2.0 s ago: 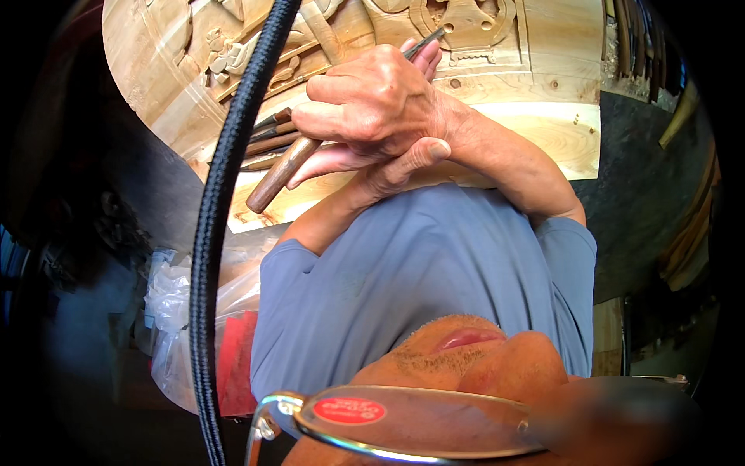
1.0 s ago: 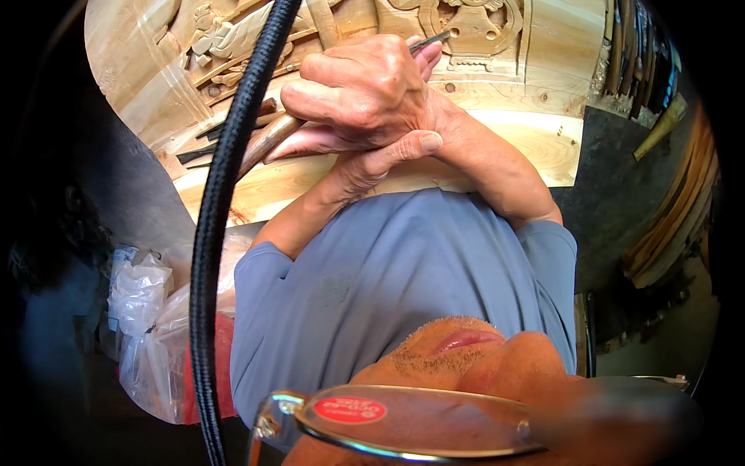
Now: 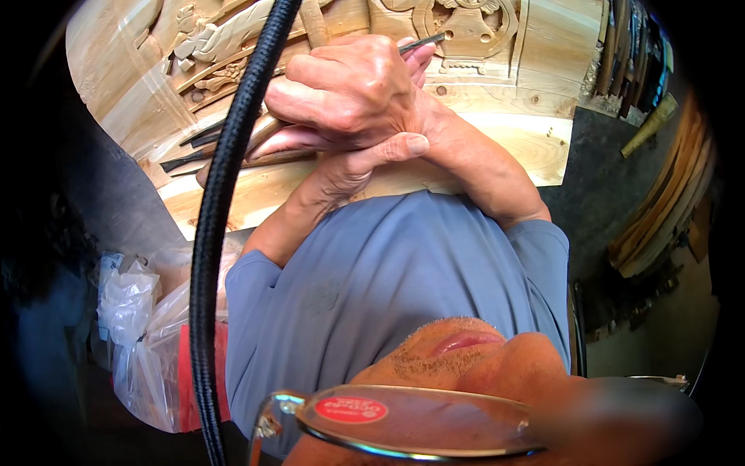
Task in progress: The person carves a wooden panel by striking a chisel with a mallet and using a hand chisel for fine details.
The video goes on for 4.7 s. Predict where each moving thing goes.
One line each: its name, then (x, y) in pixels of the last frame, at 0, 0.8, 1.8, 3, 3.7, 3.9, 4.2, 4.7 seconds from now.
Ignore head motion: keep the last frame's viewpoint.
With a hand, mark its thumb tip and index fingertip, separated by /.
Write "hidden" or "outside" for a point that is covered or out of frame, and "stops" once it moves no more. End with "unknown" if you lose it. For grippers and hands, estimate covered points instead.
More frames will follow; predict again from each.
wood-handled carving chisel: (317, 96) (315, 85) (328, 77) (333, 101) (324, 88) stops
left hand: (433, 150)/(405, 40) (419, 137)/(422, 47) (96, 179)/(194, 32) (160, 243)/(291, 65) (147, 221)/(264, 45) (143, 208)/(266, 38) (159, 158)/(271, 38) (171, 145)/(275, 52)
right hand: (276, 152)/(309, 102) (272, 125)/(309, 83) (276, 114)/(311, 80) (286, 152)/(315, 100) (275, 132)/(320, 86) (273, 119)/(314, 81) (272, 112)/(307, 77) (276, 108)/(310, 79)

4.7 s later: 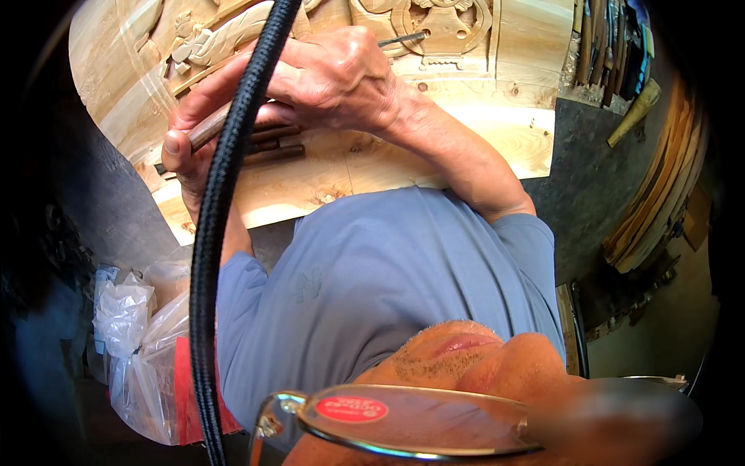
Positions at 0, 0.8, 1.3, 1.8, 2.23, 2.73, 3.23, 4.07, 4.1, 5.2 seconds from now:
wood-handled carving chisel: (297, 82) (315, 116) (331, 102) (324, 100) (315, 80) (318, 107) (324, 88) (320, 101) stops
left hand: (151, 144)/(251, 56) (177, 143)/(267, 72) (231, 238)/(289, 91) (265, 195)/(294, 82) (236, 102)/(254, 69) (185, 168)/(272, 73) (236, 172)/(274, 66) (188, 149)/(265, 66) (187, 151)/(266, 67) (193, 220)/(251, 85)
right hand: (252, 109)/(284, 79) (296, 127)/(309, 125) (282, 148)/(311, 116) (278, 142)/(306, 110) (271, 110)/(292, 84) (278, 132)/(302, 115) (277, 135)/(301, 101) (270, 143)/(298, 110) (270, 145)/(299, 110) (266, 159)/(299, 103)

